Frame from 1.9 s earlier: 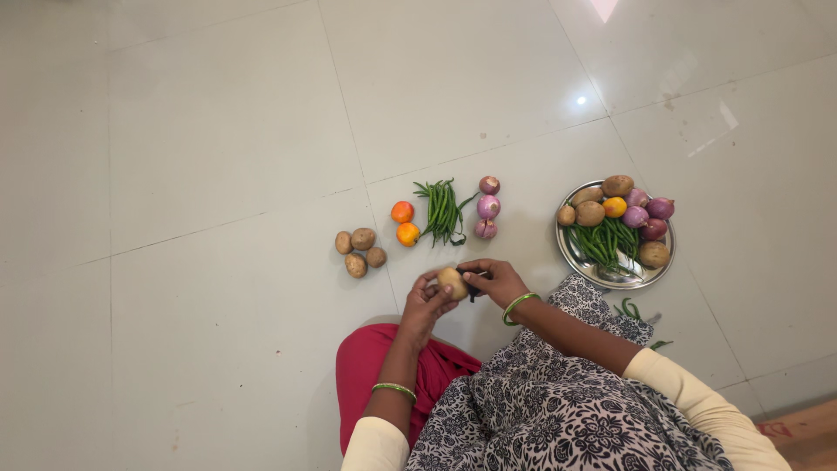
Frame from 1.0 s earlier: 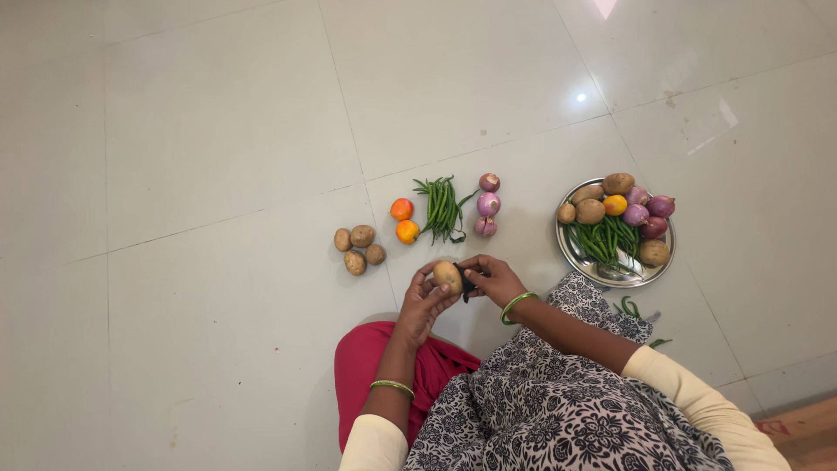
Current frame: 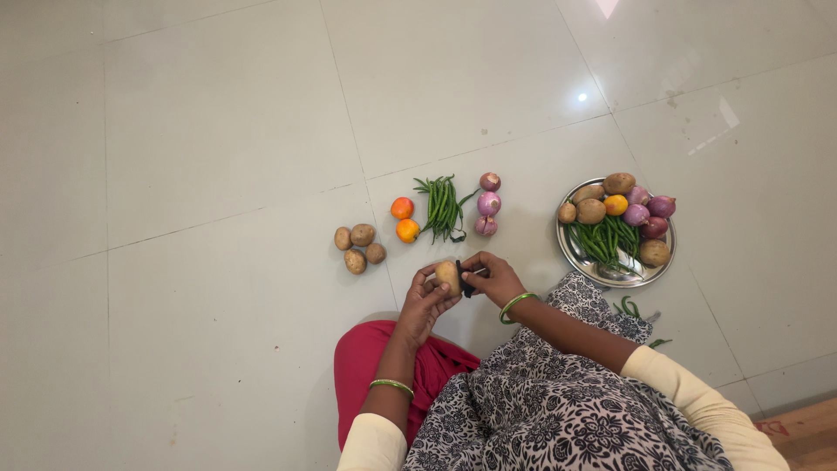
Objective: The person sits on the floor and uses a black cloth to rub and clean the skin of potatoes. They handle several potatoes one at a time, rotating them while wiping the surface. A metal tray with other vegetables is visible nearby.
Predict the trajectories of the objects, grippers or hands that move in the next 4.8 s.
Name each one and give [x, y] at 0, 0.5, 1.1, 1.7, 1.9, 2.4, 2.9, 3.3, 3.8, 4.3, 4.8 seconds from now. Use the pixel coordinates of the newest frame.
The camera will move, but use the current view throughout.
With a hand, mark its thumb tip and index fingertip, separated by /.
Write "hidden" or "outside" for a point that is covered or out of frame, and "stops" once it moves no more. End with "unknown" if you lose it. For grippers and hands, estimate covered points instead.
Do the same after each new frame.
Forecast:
left hand: [446, 285]/[440, 265] [452, 290]/[449, 271] [442, 281]/[436, 268] [455, 293]/[453, 274] [446, 285]/[439, 263] [458, 302]/[451, 270] [446, 290]/[437, 268] [454, 294]/[447, 270] [451, 293]/[442, 267] [456, 297]/[447, 272] [450, 289]/[441, 268]

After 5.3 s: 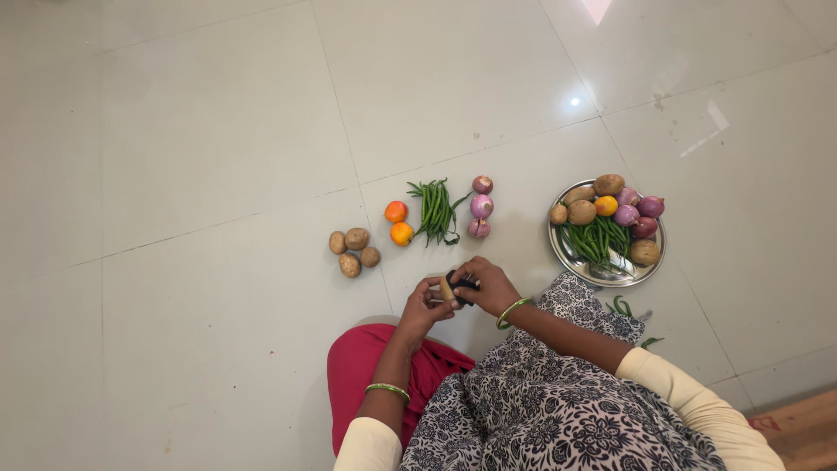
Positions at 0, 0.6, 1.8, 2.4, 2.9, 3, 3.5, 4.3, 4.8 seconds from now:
light brown potato: [447, 290] [435, 277] [440, 282] [443, 281] [450, 295] [455, 299] [443, 283] [455, 292] [443, 284]
left hand: [455, 303]/[446, 280] [439, 288]/[429, 270] [448, 298]/[436, 272] [443, 297]/[430, 269] [455, 308]/[447, 279] [457, 311]/[451, 280] [445, 294]/[437, 272] [455, 304]/[448, 276] [450, 298]/[440, 276]

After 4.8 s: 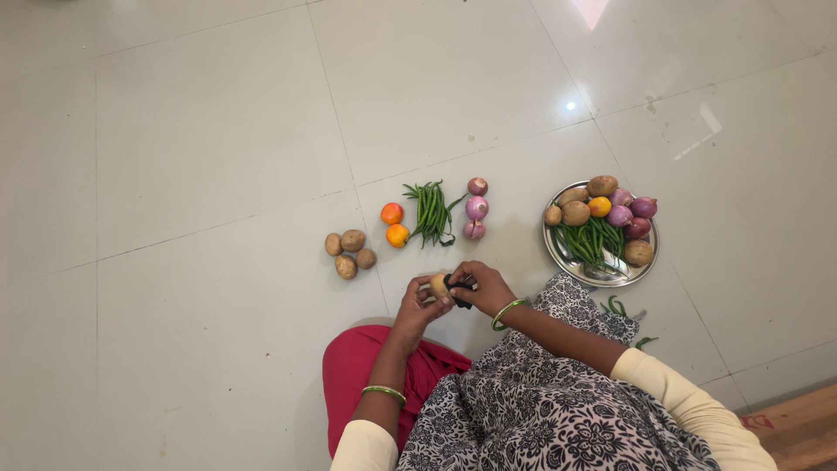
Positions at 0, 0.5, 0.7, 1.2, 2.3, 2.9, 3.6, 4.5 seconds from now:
light brown potato: [439, 285] [451, 293] [441, 285] [457, 305] [457, 302] [444, 291] [447, 291] [459, 309]
left hand: [446, 300]/[436, 278] [453, 306]/[445, 281] [444, 297]/[434, 276] [458, 319]/[451, 289] [457, 308]/[451, 289] [449, 300]/[439, 279] [450, 302]/[439, 271] [465, 326]/[458, 284]

